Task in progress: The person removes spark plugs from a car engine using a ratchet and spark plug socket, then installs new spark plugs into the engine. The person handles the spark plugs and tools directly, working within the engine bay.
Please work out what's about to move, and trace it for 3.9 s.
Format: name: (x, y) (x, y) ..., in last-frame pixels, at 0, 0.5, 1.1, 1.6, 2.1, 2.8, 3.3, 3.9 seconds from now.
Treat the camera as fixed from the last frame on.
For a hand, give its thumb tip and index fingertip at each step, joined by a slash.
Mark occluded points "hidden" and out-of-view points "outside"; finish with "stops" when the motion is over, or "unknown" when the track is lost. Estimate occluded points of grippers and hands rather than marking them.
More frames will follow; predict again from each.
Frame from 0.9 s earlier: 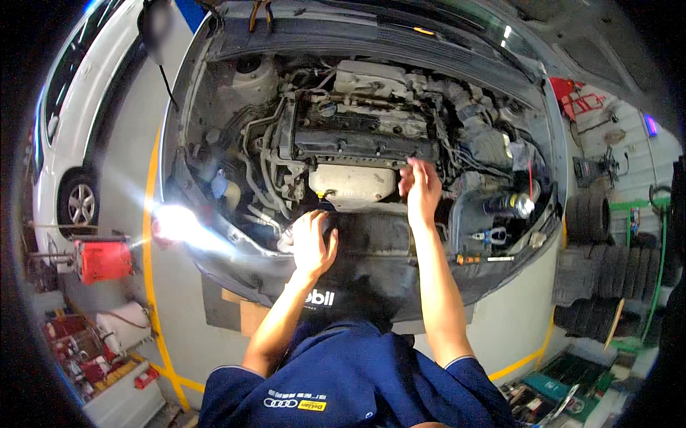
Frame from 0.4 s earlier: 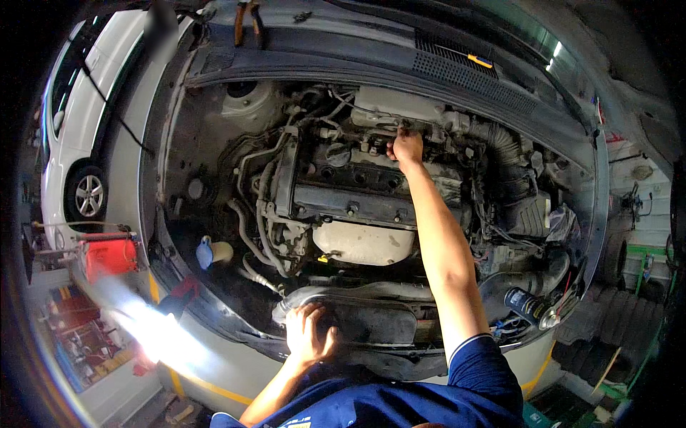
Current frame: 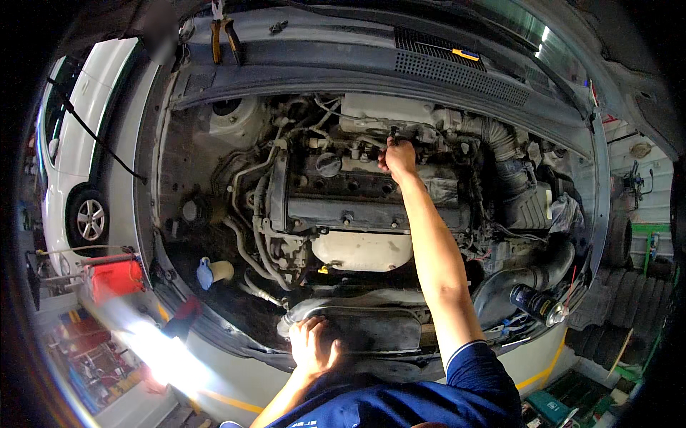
right hand: (387, 140)/(384, 147) (390, 136)/(386, 141) (390, 133)/(388, 139) (367, 140)/(357, 140) (368, 141)/(370, 136) (397, 146)/(391, 134) (398, 141)/(400, 136) (397, 134)/(399, 131)

